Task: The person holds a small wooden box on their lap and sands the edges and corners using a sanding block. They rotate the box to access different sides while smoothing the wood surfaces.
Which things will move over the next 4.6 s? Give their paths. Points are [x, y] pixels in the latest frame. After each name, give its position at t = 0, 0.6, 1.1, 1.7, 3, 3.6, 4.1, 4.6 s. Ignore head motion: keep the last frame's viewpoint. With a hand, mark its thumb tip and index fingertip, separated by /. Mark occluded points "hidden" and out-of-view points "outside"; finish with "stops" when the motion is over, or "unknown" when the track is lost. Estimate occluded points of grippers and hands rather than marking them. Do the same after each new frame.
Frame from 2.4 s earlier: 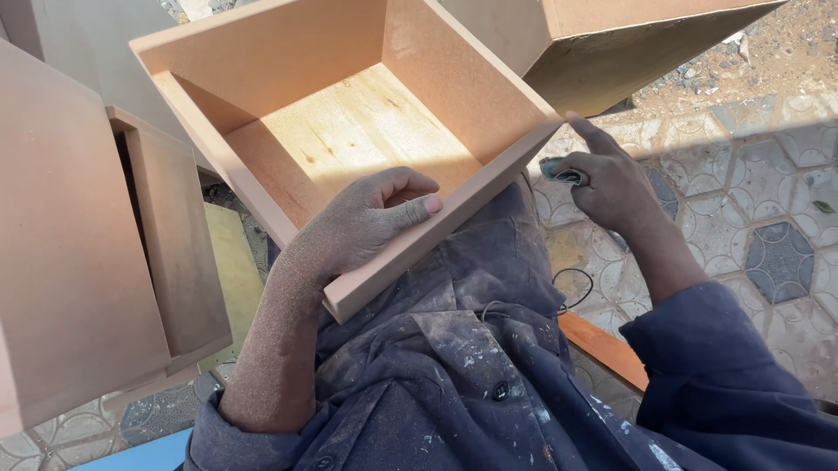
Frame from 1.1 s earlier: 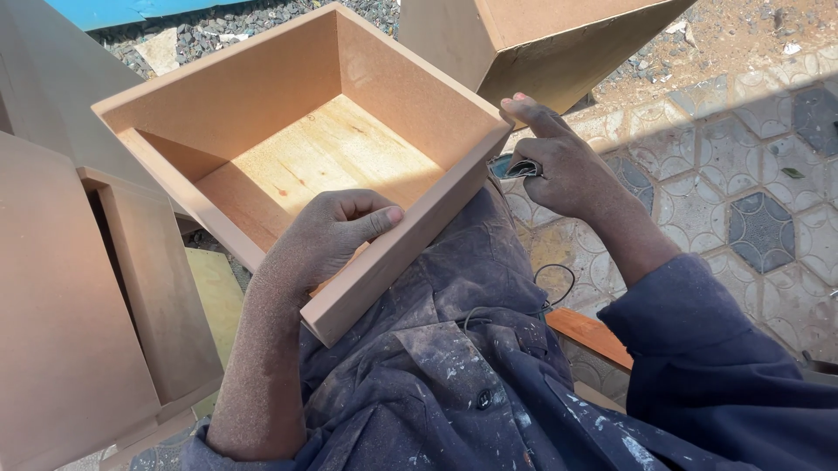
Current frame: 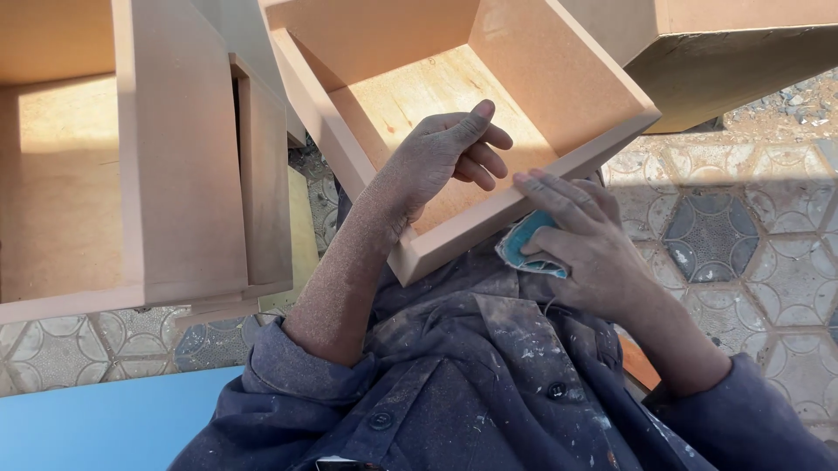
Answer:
small open wooden box: [452, 111] [447, 107] [448, 105] [446, 111] [445, 97] [433, 113] [437, 90] [437, 87]
folded teal-backed sandpaper: [530, 246] [450, 309] [501, 276] [490, 293] [602, 206] [508, 183] [526, 174] [704, 172]
left hand: [488, 102]/[510, 150] [487, 105]/[505, 147] [498, 117]/[507, 151] [497, 123]/[506, 152] [496, 123]/[506, 146] [439, 72]/[478, 103] [456, 72]/[483, 101] [500, 150]/[509, 146]
right hand: [512, 277]/[530, 259] [473, 321]/[455, 319] [492, 300]/[501, 288] [499, 311]/[491, 306] [616, 226]/[585, 213] [555, 186]/[534, 194] [504, 251]/[493, 177] [700, 162]/[701, 143]

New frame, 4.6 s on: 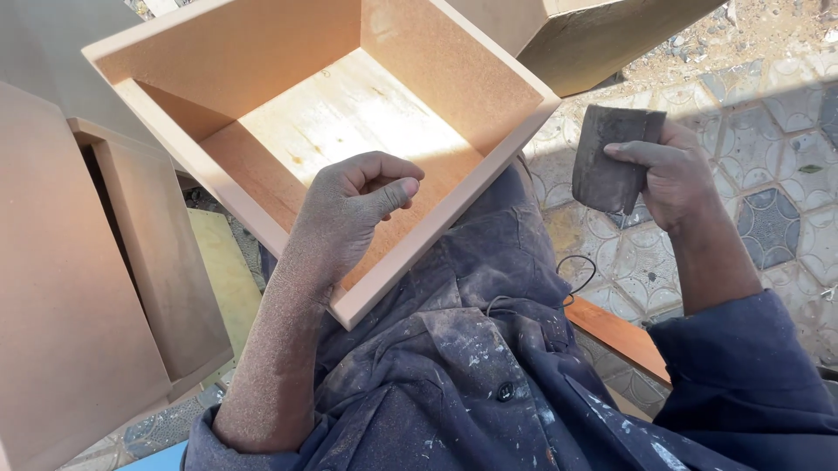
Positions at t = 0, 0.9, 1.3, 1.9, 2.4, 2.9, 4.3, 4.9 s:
small open wooden box: [327, 133] [320, 138] [324, 144] [338, 163] [326, 172] [324, 167] [315, 184] [318, 185]
folded teal-backed sandpaper: [615, 158] [497, 148] [486, 230] [422, 322] [397, 367] [413, 355] [448, 335] [485, 300]
left hand: [413, 188]/[422, 179] [407, 188]/[396, 217] [395, 165]/[391, 195] [399, 162]/[421, 181] [393, 171]/[423, 185] [398, 174]/[422, 191] [407, 204]/[401, 225] [396, 275]/[387, 310]
right hand: [610, 150]/[608, 130] [514, 160]/[510, 162] [513, 243]/[483, 248] [454, 344]/[416, 329] [427, 376]/[381, 373] [450, 361]/[388, 352] [448, 349]/[422, 336] [472, 320]/[454, 294]

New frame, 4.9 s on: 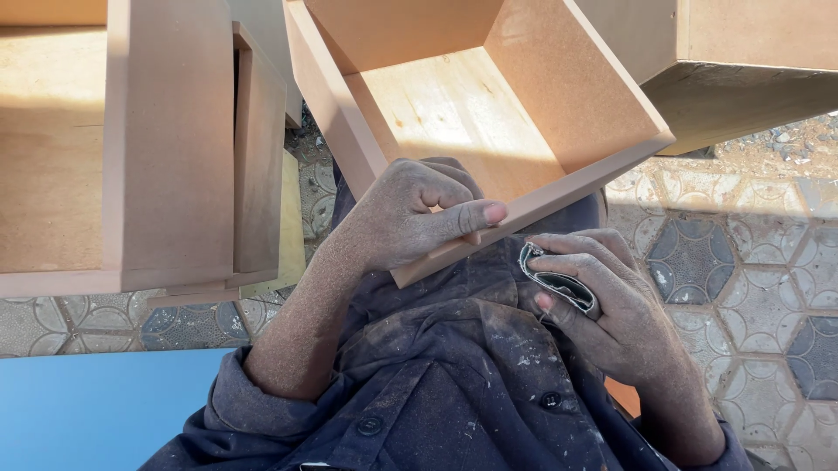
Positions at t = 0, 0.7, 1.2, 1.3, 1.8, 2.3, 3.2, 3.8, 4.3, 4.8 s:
small open wooden box: [465, 111] [456, 125] [458, 128] [458, 129] [460, 127] [456, 127] [459, 121] [449, 117] [442, 115] [440, 114]
folded teal-backed sandpaper: [559, 279] [537, 254] [535, 258] [534, 258] [533, 258] [530, 258] [549, 254] [554, 239] [534, 241] [549, 228]
left hand: [504, 212]/[475, 249] [432, 271]/[451, 222] [437, 249]/[454, 227] [437, 254]/[455, 234] [437, 281]/[449, 251] [435, 268]/[428, 265] [504, 240]/[477, 245] [514, 239]/[485, 240] [505, 234]/[483, 243] [508, 245]/[488, 243]
right hand: [539, 294]/[531, 265] [523, 272]/[518, 243] [521, 276]/[515, 248] [520, 277]/[517, 248] [521, 279]/[514, 250] [521, 279]/[513, 248] [538, 273]/[533, 242] [540, 258]/[529, 227] [546, 260]/[526, 227] [541, 237]/[515, 233]

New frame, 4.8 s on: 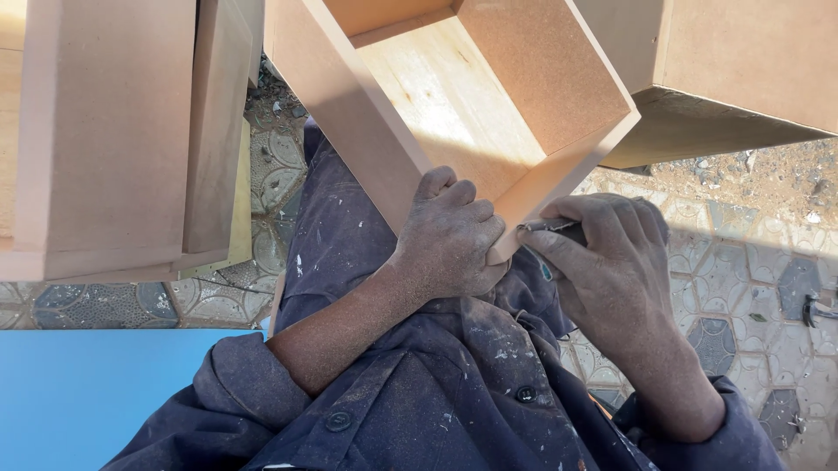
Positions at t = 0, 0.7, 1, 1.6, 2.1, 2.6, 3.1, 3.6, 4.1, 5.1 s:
small open wooden box: [448, 99] [446, 102] [446, 101] [448, 101] [448, 95] [459, 92] [464, 91] [479, 87] [506, 95] [484, 96]
folded teal-backed sandpaper: [553, 235] [557, 213] [548, 219] [565, 211] [627, 197] [501, 328] [556, 236] [625, 198] [516, 251] [609, 225]
left hand: [502, 246]/[481, 242] [499, 246]/[477, 238] [500, 248]/[479, 240] [497, 248]/[477, 241] [493, 247]/[475, 240] [502, 241]/[480, 241] [510, 241]/[482, 236] [488, 232]/[471, 227] [485, 223]/[489, 186] [527, 170]/[485, 188]
right hand: [541, 243]/[518, 236] [545, 233]/[527, 222] [543, 235]/[525, 224] [578, 230]/[542, 212] [622, 214]/[616, 194] [526, 337]/[496, 341] [558, 256]/[547, 244] [623, 214]/[616, 202] [512, 281]/[509, 265] [595, 234]/[602, 221]

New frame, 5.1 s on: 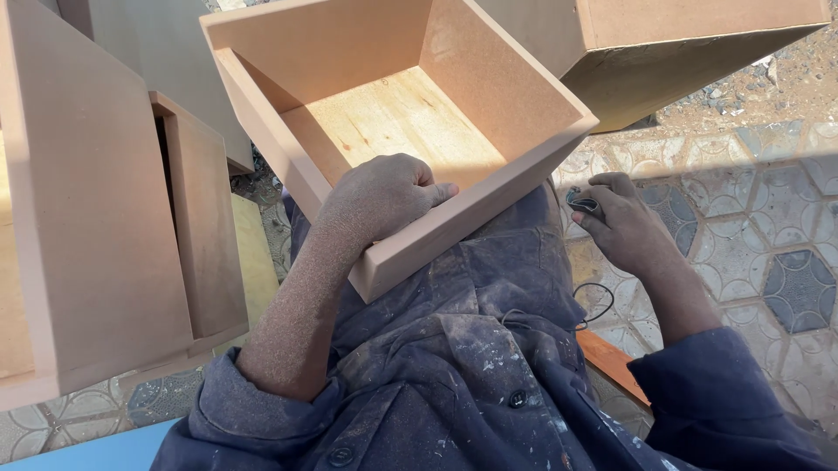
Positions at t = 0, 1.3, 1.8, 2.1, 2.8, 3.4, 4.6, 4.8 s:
small open wooden box: [395, 133] [391, 128] [385, 132] [388, 135] [395, 132] [401, 131] [415, 129] [415, 136]
folded teal-backed sandpaper: [584, 203] [595, 170] [430, 304] [407, 324] [534, 208] [569, 184] [547, 286] [569, 270]
left hand: [457, 184]/[428, 211] [442, 142]/[447, 173] [418, 129]/[437, 155] [421, 138]/[437, 160] [479, 194]/[487, 168] [457, 156]/[472, 160] [515, 239]/[471, 217] [560, 223]/[508, 205]
right hand: [571, 216]/[578, 201] [592, 184]/[592, 175] [443, 324]/[427, 315] [408, 346]/[402, 329] [531, 227]/[534, 215] [564, 201]/[569, 189] [543, 308]/[539, 293] [563, 290]/[565, 278]

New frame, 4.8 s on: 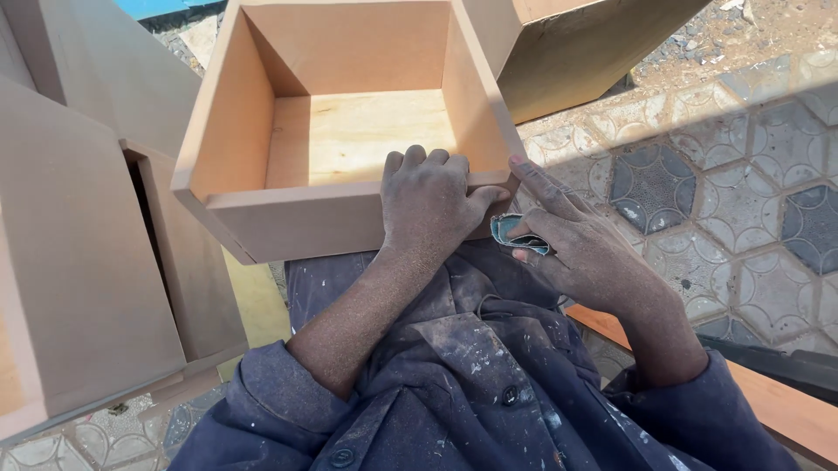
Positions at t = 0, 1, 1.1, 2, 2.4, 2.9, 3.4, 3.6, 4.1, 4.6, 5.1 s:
small open wooden box: [351, 133] [376, 122] [369, 118] [350, 99] [355, 99] [351, 96] [351, 99] [349, 100] stops
folded teal-backed sandpaper: [519, 234] [567, 181] [542, 177] [566, 92] [561, 121] [559, 119] [537, 143] [546, 105] [629, 14] [576, 80] [556, 82]
left hand: [506, 191]/[454, 183] [518, 158]/[482, 156] [515, 155]/[481, 152] [499, 144]/[473, 143] [503, 139]/[477, 138] [500, 141]/[475, 140] [500, 135]/[476, 136] [500, 134]/[476, 137] [496, 144]/[470, 140] [498, 131]/[473, 133] [498, 133]/[472, 136]
right hand: [516, 254]/[516, 243] [552, 178]/[568, 159] [530, 177]/[536, 164] [561, 77]/[567, 61] [546, 129]/[545, 123] [542, 131]/[552, 111] [523, 153]/[527, 147] [532, 115]/[543, 91] [602, 18]/outside [561, 87]/[572, 59] [538, 89]/[550, 85]

